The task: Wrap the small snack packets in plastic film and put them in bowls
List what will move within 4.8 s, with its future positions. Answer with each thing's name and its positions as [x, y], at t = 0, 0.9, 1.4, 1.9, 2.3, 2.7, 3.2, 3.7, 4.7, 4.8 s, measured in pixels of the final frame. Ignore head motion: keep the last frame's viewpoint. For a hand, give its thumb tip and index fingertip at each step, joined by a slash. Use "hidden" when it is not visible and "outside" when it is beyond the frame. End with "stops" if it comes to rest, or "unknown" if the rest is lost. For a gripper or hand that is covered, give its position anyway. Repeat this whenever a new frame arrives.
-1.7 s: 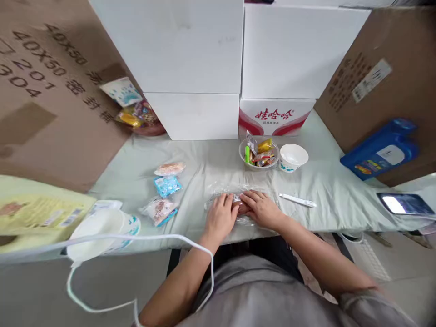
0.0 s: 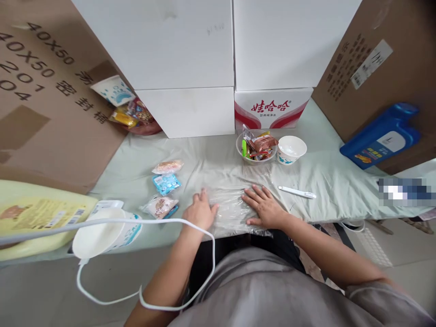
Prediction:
clear plastic film: [233, 209] [241, 208] [242, 204] [243, 203] [243, 200] [251, 200] [237, 203] [240, 207] [247, 202] [249, 203]
left hand: [215, 203]/[204, 190] [213, 237]/[220, 227] [212, 199]/[210, 190] [210, 197]/[207, 189] [210, 195]/[209, 188] [248, 213]/[249, 195] [221, 212]/[216, 193] [213, 226]/[217, 222] [225, 202]/[225, 192] [245, 215]/[243, 197]
right hand: [246, 226]/[241, 199] [274, 213]/[274, 214] [272, 195]/[272, 191] [272, 194]/[273, 187] [274, 191]/[274, 184] [283, 187]/[284, 179] [251, 212]/[251, 191] [267, 227]/[262, 207] [272, 197]/[271, 190] [272, 198]/[271, 190]

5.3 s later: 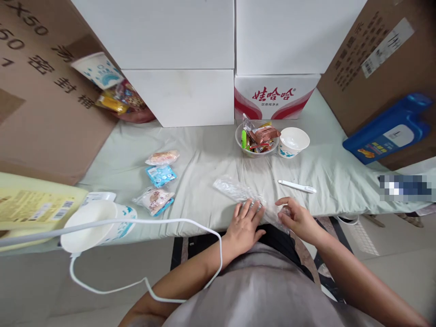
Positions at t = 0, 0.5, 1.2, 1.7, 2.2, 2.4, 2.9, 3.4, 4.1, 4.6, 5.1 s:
clear plastic film: [250, 200] [246, 188] [249, 190] [252, 193] [254, 197] [252, 194] [252, 191] [247, 194] hidden hidden hidden
pale orange snack packet: [162, 158] [162, 158] [162, 158] [162, 158] [162, 158] [162, 158] [162, 158] [162, 158] [162, 158] [156, 159] [225, 164]
clear plastic film: [162, 158] [162, 158] [162, 158] [162, 158] [162, 158] [162, 158] [162, 158] [162, 158] [162, 158] [191, 161] [224, 164]
left hand: [265, 231]/[266, 209] [260, 226]/[263, 200] [242, 188]/[245, 188] [245, 191]/[248, 188] [252, 202]/[257, 197] [245, 198]/[253, 181] [249, 195]/[250, 196] [247, 196]/[247, 193] [246, 195]/[247, 196] [186, 161]/[184, 151] [220, 160]/[217, 155]
right hand: [279, 213]/[275, 205] [259, 178]/[251, 179] [250, 177]/[246, 172] [262, 210]/[259, 203] [258, 214]/[254, 214] [256, 189]/[253, 188] [254, 181]/[255, 181] [253, 194]/[247, 194] [281, 146]/[280, 149] [293, 177]/[291, 174] [292, 188]/[289, 183]

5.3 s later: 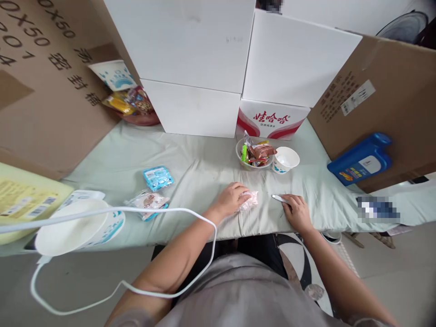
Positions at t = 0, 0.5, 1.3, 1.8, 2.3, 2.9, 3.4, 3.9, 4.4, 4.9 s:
pale orange snack packet: [248, 200] [246, 198] [255, 197] [246, 190] [245, 192] [254, 205] [277, 132] [272, 135] [267, 137] [262, 140]
clear plastic film: [248, 200] [246, 200] [251, 191] [249, 187] [237, 183] [240, 203] [250, 195] [246, 189] [246, 189] [244, 204]
left hand: [249, 195]/[249, 194] [239, 192]/[241, 194] [232, 185]/[233, 186] [232, 186]/[226, 171] [220, 176]/[220, 179] [241, 196]/[244, 194] [239, 199]/[241, 195] [238, 197]/[241, 196] [237, 197]/[239, 196] [237, 226]/[241, 209]
right hand: [284, 203]/[281, 198] [256, 206]/[249, 201] [272, 193]/[269, 190] [268, 198]/[264, 195] [254, 187]/[249, 185] [254, 210]/[255, 200] [276, 137]/[283, 126] [253, 140]/[253, 138] [253, 132]/[250, 122] [258, 219]/[252, 212]

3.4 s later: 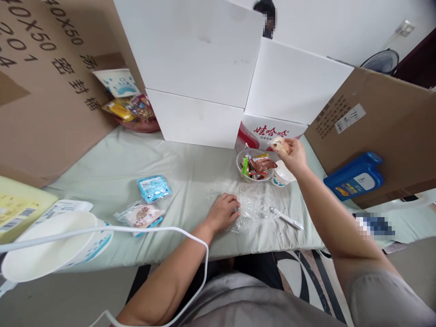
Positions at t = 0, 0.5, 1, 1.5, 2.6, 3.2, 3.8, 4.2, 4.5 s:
pale orange snack packet: [279, 146] [273, 149] [268, 151] [263, 153] stops
clear plastic film: [249, 209] [245, 202] [245, 202] [243, 218] [235, 225] [239, 226] [237, 225] stops
left hand: [238, 213]/[241, 208] [237, 210]/[240, 209] [236, 211]/[239, 210] [235, 243]/[240, 224] [211, 251]/[218, 252] [213, 217]/[212, 209] [206, 211]/[206, 207] [206, 209]/[205, 202] [203, 207]/[203, 206]
right hand: [276, 151]/[283, 140] [253, 152]/[253, 150] [254, 145]/[251, 135] [257, 235]/[252, 226] [254, 265]/[248, 232] [266, 247]/[264, 228] [269, 222]/[266, 222] [269, 218]/[269, 208] [269, 217]/[263, 212]

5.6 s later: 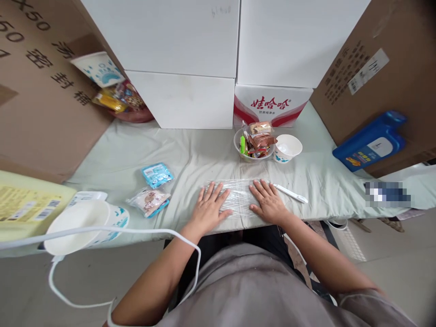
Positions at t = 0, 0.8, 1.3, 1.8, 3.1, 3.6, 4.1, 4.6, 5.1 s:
clear plastic film: [238, 197] [238, 206] [241, 202] [241, 198] [263, 204] [254, 194] [251, 191] [258, 199] [252, 206]
left hand: [229, 209]/[228, 190] [207, 227]/[212, 221] [205, 207]/[208, 205] [209, 190]/[207, 188] [260, 230]/[264, 215] [257, 234]/[265, 213] [258, 236]/[264, 212] [254, 221]/[245, 197] [248, 219]/[244, 208]
right hand: [250, 206]/[250, 187] [264, 225]/[259, 215] [278, 205]/[274, 204] [272, 192]/[272, 192] [290, 237]/[281, 235] [258, 184]/[254, 178] [251, 183]/[252, 176] [260, 182]/[265, 181] [256, 198]/[256, 199]

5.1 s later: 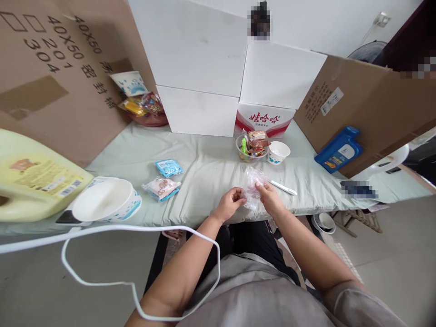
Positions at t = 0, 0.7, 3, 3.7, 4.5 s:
clear plastic film: [253, 191] [251, 203] hidden hidden hidden
blue snack packet: [169, 168] [169, 168] [169, 168] [179, 156] [243, 185]
slim white utility knife: [283, 188] [283, 188] [283, 188] [278, 186] [256, 187]
left hand: [249, 201]/[245, 194] [246, 198]/[239, 192] [247, 201]/[247, 200] [181, 162]/[178, 157] [236, 184]/[238, 179]
right hand: [257, 181]/[256, 186] [260, 204]/[262, 197] [271, 147]/[272, 144] [282, 190]/[278, 185] [261, 192]/[257, 187]

